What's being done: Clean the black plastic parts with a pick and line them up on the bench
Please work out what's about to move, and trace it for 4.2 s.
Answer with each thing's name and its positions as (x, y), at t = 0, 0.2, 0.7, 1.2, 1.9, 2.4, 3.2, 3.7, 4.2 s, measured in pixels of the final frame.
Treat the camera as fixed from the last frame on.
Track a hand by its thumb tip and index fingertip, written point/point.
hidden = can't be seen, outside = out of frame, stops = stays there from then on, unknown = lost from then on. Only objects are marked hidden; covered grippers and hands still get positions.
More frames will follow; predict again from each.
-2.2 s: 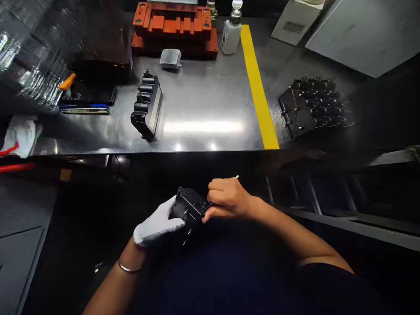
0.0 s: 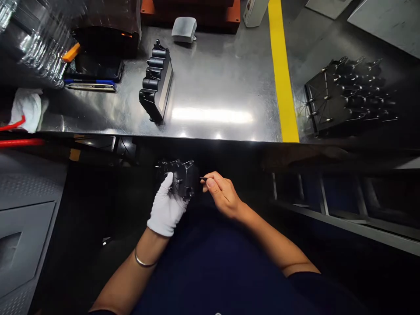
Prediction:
black ribbed plastic housing: (180, 179) (181, 179) (183, 182) (185, 186) (184, 189) (178, 189) (184, 190) (193, 190) (189, 193)
thin metal pick: (209, 180) (218, 189) (214, 190) (214, 178) (216, 182) (220, 204) (221, 195) (218, 188) (233, 176)
left hand: (173, 177)/(178, 166) (175, 177)/(180, 166) (176, 180)/(182, 168) (182, 184)/(186, 172) (181, 187)/(187, 176) (184, 200)/(187, 178) (186, 189)/(189, 180) (184, 180)/(194, 183) (174, 185)/(179, 206)
right hand: (204, 183)/(201, 189) (204, 194)/(205, 203) (209, 189)/(204, 197) (210, 182)/(210, 182) (211, 186)/(211, 187) (217, 212)/(216, 212) (210, 209)/(222, 200) (217, 187)/(226, 194) (219, 189)/(213, 173)

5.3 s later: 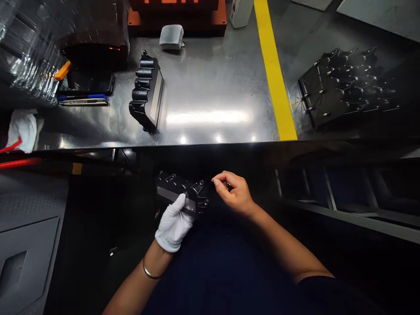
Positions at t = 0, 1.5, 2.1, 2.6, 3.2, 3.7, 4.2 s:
black ribbed plastic housing: (182, 193) (188, 202) (195, 209) (195, 205) (182, 196) stops
thin metal pick: (224, 184) (216, 193) (234, 184) (235, 199) (216, 194) (218, 193) (220, 195)
left hand: (187, 194)/(184, 190) (185, 200)/(187, 195) (187, 203)/(192, 198) (189, 202)/(191, 198) (185, 199)/(189, 182) (183, 198)/(185, 184) (184, 199)/(190, 183)
right hand: (215, 179)/(215, 184) (214, 195)/(217, 199) (215, 199)/(223, 200) (229, 210)/(231, 216) (208, 191)/(204, 198) (217, 193)/(209, 195) (215, 197)/(209, 197)

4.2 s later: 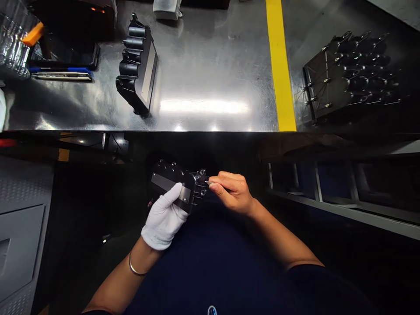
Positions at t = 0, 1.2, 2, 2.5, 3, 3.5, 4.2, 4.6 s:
black ribbed plastic housing: (178, 186) hidden (152, 187) (163, 182) (178, 188) (182, 189) (175, 180) (203, 179)
thin metal pick: (215, 184) (208, 188) (209, 188) (222, 183) (235, 185) (237, 183) (241, 184) (231, 182)
right hand: (210, 185)/(204, 186) (206, 187)/(200, 193) (203, 187)/(201, 195) (210, 182)/(209, 186) (212, 204)/(224, 208) (212, 200)/(221, 200) (223, 207)/(223, 196) (202, 196)/(199, 172)

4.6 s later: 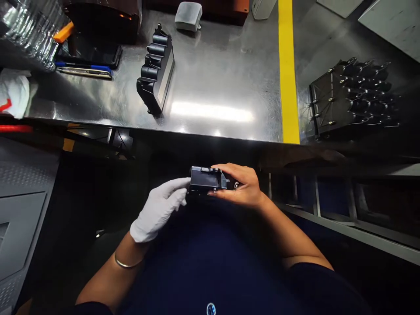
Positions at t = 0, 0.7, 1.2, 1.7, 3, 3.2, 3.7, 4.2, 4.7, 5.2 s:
black ribbed plastic housing: (209, 180) (195, 214) (197, 225) (196, 211) (196, 211) (198, 215) (197, 205) (197, 202) (189, 199) (190, 199)
thin metal pick: (236, 186) (223, 196) (218, 193) (213, 193) (215, 203) (223, 208) (218, 201) (216, 199) (225, 187) (225, 187)
left hand: (187, 184)/(193, 182) (200, 191)/(191, 204) (204, 200)/(194, 211) (194, 190)/(190, 199) (196, 190)/(189, 200) (197, 195)/(190, 203) (193, 185)/(188, 196) (192, 180)/(186, 195) (190, 171)/(186, 190) (191, 172)/(190, 190)
right hand: (206, 197)/(205, 174) (212, 198)/(206, 196) (210, 194)/(207, 196) (211, 193)/(211, 204) (214, 202)/(219, 215) (221, 218)/(224, 224) (204, 215)/(223, 210) (207, 210)/(222, 211) (214, 185)/(213, 189) (214, 184)/(214, 188)

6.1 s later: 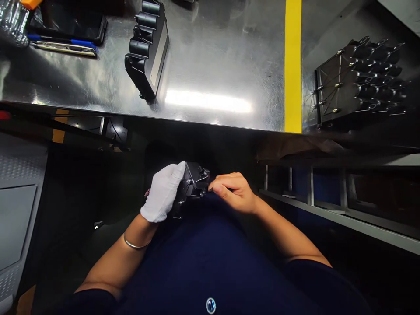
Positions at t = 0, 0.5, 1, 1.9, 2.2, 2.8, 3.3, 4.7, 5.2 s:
black ribbed plastic housing: (191, 186) (196, 190) (199, 196) (197, 208) (195, 208) (196, 207) (191, 166) (128, 46) (128, 46)
thin metal pick: (215, 188) (217, 191) (223, 177) (216, 178) (216, 195) (215, 192) (223, 182) (324, 112) (243, 96)
black ribbed plastic housing: (333, 88) (333, 88) (333, 88) (333, 88) (333, 88) (333, 88) (333, 88) (283, 97) (201, 148)
left hand: (185, 162)/(180, 182) (188, 169)/(185, 179) (192, 178)/(189, 186) (199, 188)/(203, 179) (195, 185)/(197, 178) (195, 187)/(197, 178) (173, 134)/(184, 142) (220, 148)/(219, 143) (201, 150)/(193, 134)
right hand: (211, 185)/(209, 194) (215, 195)/(220, 208) (222, 177)/(219, 186) (215, 182)/(205, 172) (217, 197)/(202, 185) (216, 195)/(201, 188) (199, 192)/(208, 149) (283, 116)/(287, 118) (242, 98)/(238, 100)

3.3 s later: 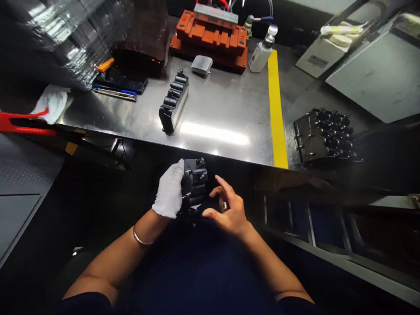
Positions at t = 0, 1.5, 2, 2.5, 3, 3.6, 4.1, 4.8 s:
black ribbed plastic housing: (194, 188) (163, 99) stops
thin metal pick: (223, 205) (298, 157) (241, 137) (232, 155) (236, 152) (251, 166) (250, 172) (245, 173)
black ribbed plastic housing: (306, 138) (271, 141) (206, 174) (204, 178) stops
left hand: (186, 161)/(193, 167) (222, 176)/(221, 171) (206, 175)/(200, 162) (201, 181)/(194, 166) (200, 181)/(194, 166) (199, 181)/(192, 165) stops
right hand: (202, 212)/(212, 175) (270, 156)/(273, 157) (240, 139)/(237, 139) (223, 149)/(226, 154) (223, 147)/(227, 153) (221, 165)/(228, 170) (221, 165)/(226, 170) (222, 166)/(224, 171)

